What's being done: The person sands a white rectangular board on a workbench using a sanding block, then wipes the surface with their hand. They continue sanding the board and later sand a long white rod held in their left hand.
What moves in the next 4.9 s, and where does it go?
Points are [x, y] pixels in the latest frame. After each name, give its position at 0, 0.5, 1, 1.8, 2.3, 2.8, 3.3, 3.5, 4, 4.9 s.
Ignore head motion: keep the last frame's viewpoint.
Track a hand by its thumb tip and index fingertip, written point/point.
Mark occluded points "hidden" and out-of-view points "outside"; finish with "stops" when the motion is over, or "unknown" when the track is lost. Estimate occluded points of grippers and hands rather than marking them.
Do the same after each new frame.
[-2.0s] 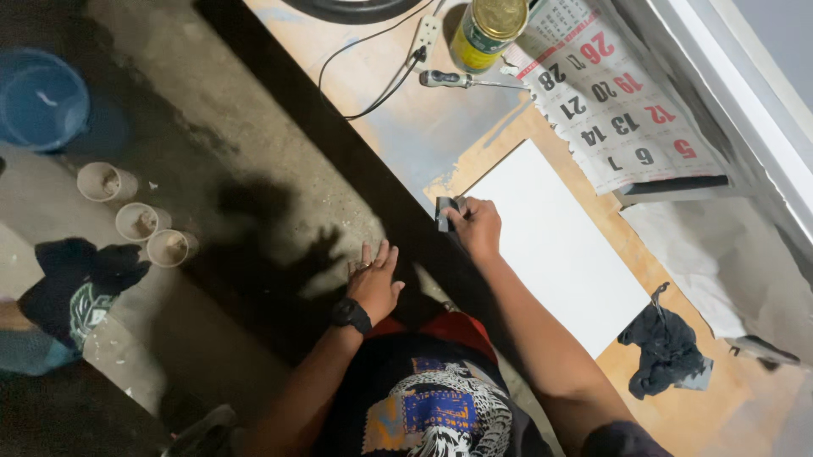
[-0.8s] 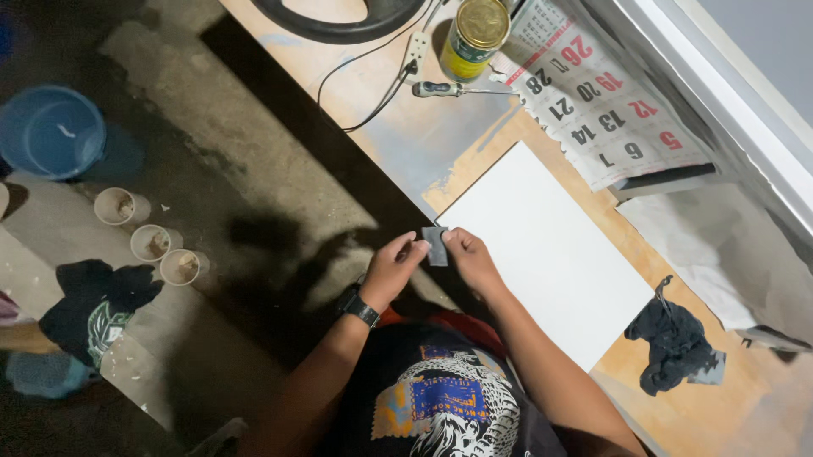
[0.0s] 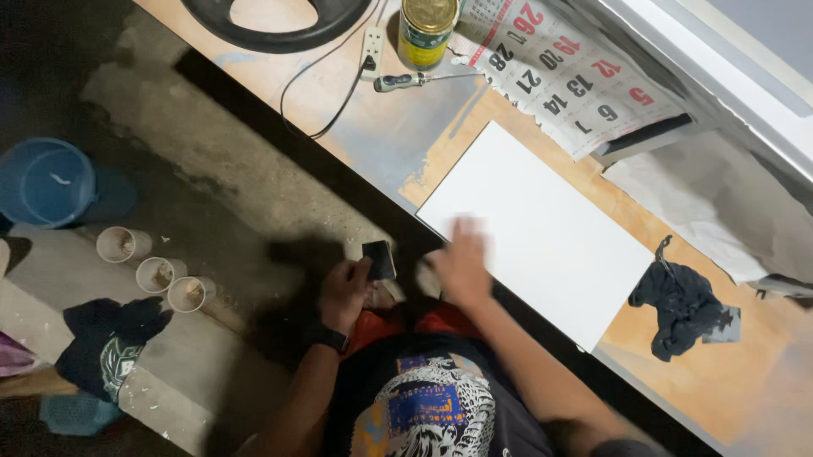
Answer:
dark gray sandpaper piece: [379, 260] [402, 260] [425, 235] [385, 234] [384, 234] [378, 246] [374, 243] [370, 242] [379, 240] [402, 242]
left hand: [371, 259]/[371, 277] [390, 261]/[391, 271] [410, 232]/[413, 248] [371, 241]/[376, 251] [372, 239]/[380, 252] [367, 252]/[376, 264] [364, 248]/[370, 261] [360, 246]/[365, 262] [366, 245]/[372, 255] [389, 246]/[392, 254]
right hand: [429, 251]/[457, 217] [566, 261]/[590, 243] [419, 288]/[416, 259] [483, 204]/[493, 179] [415, 230]/[411, 201] [435, 222]/[419, 203] [405, 303]/[387, 290] [478, 177]/[483, 149] [443, 238]/[439, 214] [496, 226]/[508, 191]

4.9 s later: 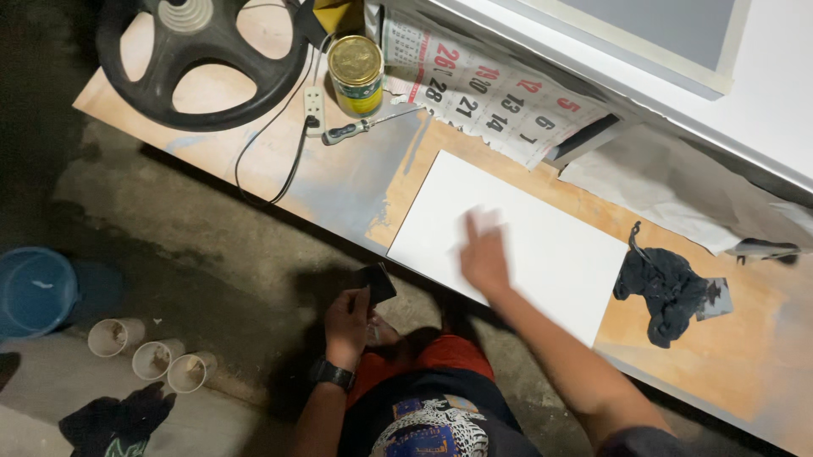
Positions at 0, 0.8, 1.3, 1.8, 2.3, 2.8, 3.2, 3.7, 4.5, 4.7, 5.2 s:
dark gray sandpaper piece: [376, 283] [381, 282] [389, 284] [409, 298] [443, 332] [454, 343] [480, 340] [495, 331] [554, 339] [568, 339] [649, 301]
left hand: [363, 291]/[370, 297] [367, 290]/[373, 295] [376, 291]/[383, 300] [396, 308]/[403, 315] [434, 345]/[438, 346] [449, 358]/[447, 359] [474, 356]/[473, 355] [491, 352]/[487, 345] [545, 355]/[543, 355] [560, 350]/[559, 359] [506, 364]/[495, 347]
right hand: [464, 248]/[468, 212] [401, 341]/[403, 321] [420, 341]/[406, 321] [524, 256]/[542, 220] [582, 236]/[591, 213] [530, 314]/[524, 297] [516, 378]/[502, 360] [563, 297]/[576, 265] [559, 343]/[556, 338] [576, 340]/[573, 335] [654, 303]/[650, 303]

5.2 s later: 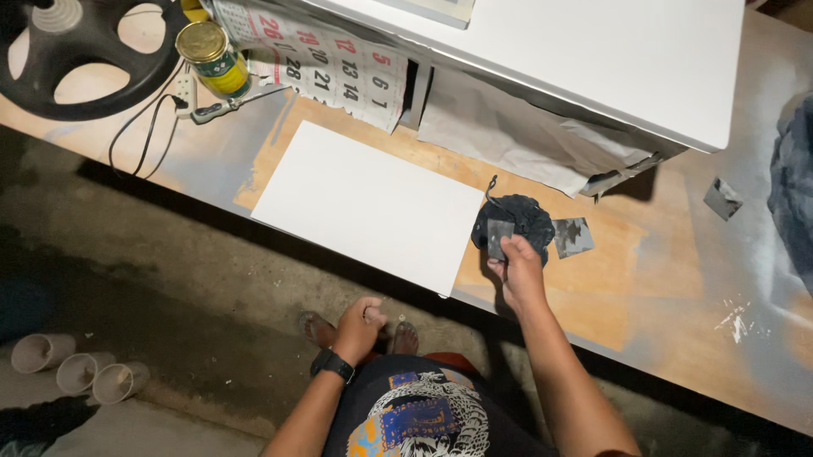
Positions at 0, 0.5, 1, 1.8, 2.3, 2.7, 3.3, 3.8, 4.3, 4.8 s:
white rectangular board: [368, 207] [368, 207] [365, 210] [315, 211] [279, 247] [316, 207] [302, 231] [298, 231] [288, 216] [318, 162]
dark gray sandpaper piece: [500, 239] [461, 261] [453, 265] [421, 257] [409, 224] [388, 216] [360, 220] [305, 241] [289, 230] [296, 177]
left hand: [383, 317]/[376, 304] [416, 284]/[411, 283] [416, 273]/[410, 284] [347, 275]/[339, 278] [265, 329]/[260, 332] [286, 319]/[281, 321] [272, 333]/[251, 322] [256, 328]/[232, 320] [234, 302]/[219, 283] [240, 200]/[237, 178]
right hand: [504, 239]/[501, 240] [466, 257]/[462, 263] [458, 260]/[455, 266] [414, 258]/[417, 252] [402, 228]/[404, 218] [382, 214]/[382, 204] [356, 220]/[353, 216] [311, 245]/[289, 234] [302, 237]/[279, 218] [304, 187]/[298, 158]

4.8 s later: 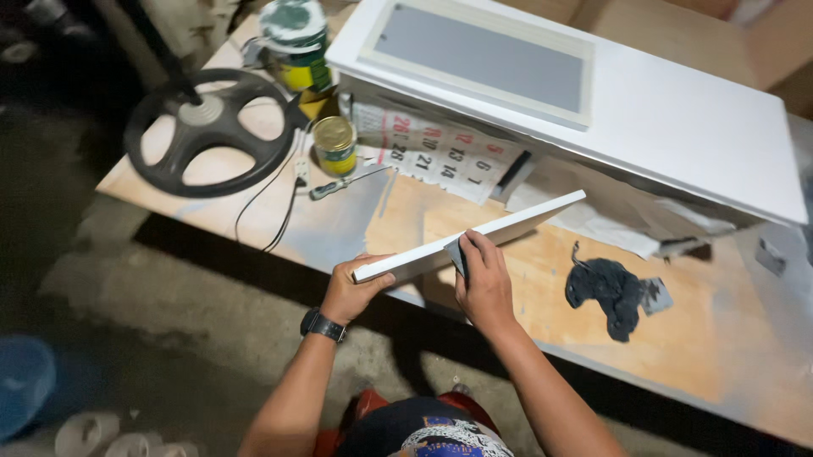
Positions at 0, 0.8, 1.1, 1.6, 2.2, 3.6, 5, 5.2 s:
white rectangular board: [467, 241] [488, 228] [477, 218] [479, 211] [475, 207] [476, 209] [484, 213] [485, 214]
dark gray sandpaper piece: [457, 256] [409, 246] [428, 238] [383, 233] [382, 231] [411, 228] [384, 238] [393, 234]
left hand: [400, 278]/[394, 258] [401, 255]/[407, 234] [391, 245]/[389, 230] [391, 240]/[389, 221] [388, 236]/[393, 224] [390, 242]/[389, 230] [387, 246]/[390, 237] [389, 253]/[391, 235]
right hand: [462, 264]/[463, 241] [421, 268]/[408, 234] [433, 255]/[427, 221] [381, 253]/[372, 234] [389, 247]/[380, 228] [403, 233]/[408, 221] [370, 256]/[368, 240] [386, 250]/[384, 231]

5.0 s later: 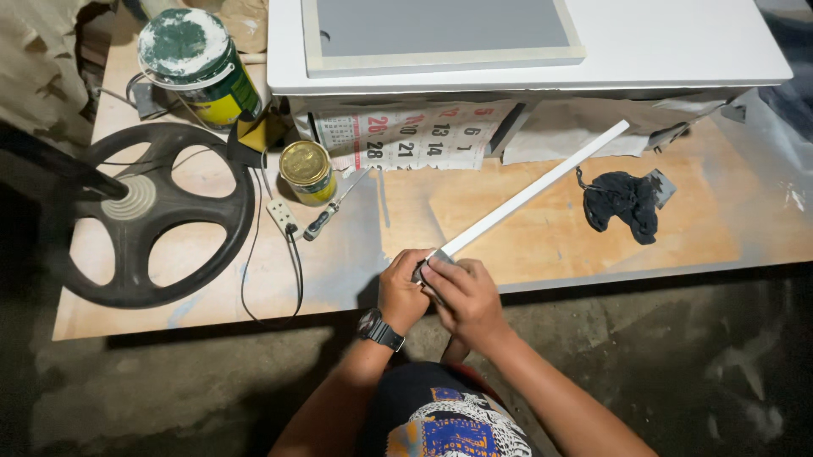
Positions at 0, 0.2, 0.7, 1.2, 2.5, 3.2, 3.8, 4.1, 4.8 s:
dark gray sandpaper piece: [434, 264] [443, 256] [463, 245] [480, 233] [477, 226] [438, 253] [469, 237] [486, 227] [512, 206]
right hand: [427, 288]/[420, 274] [440, 275]/[433, 258] [470, 260]/[455, 243] [476, 245]/[476, 230] [473, 240]/[472, 225] [443, 272]/[433, 266] [471, 255]/[459, 242] [491, 239]/[480, 242] [509, 216]/[504, 210]

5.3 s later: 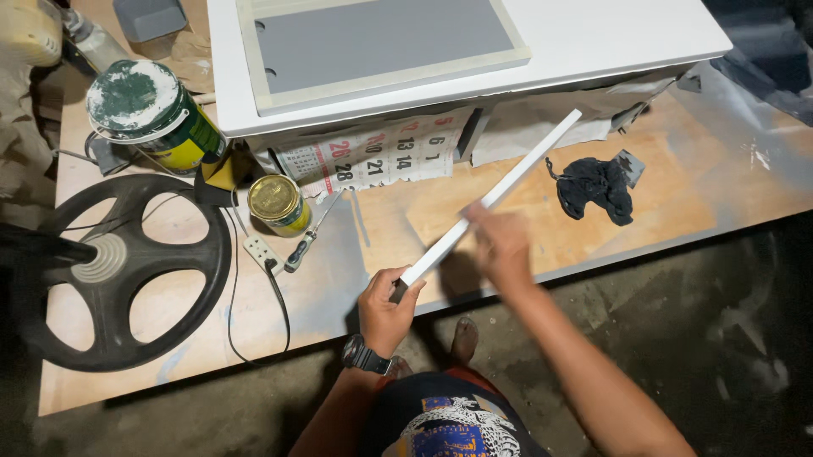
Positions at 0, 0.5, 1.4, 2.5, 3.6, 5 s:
dark gray sandpaper piece: [471, 213] [447, 235] [430, 251] [483, 206] [491, 191] [469, 215]
right hand: [473, 222]/[466, 219] [444, 253]/[445, 257] [436, 269]/[424, 259] [477, 212]/[475, 209] [488, 199]/[487, 194] [469, 226]/[472, 234]

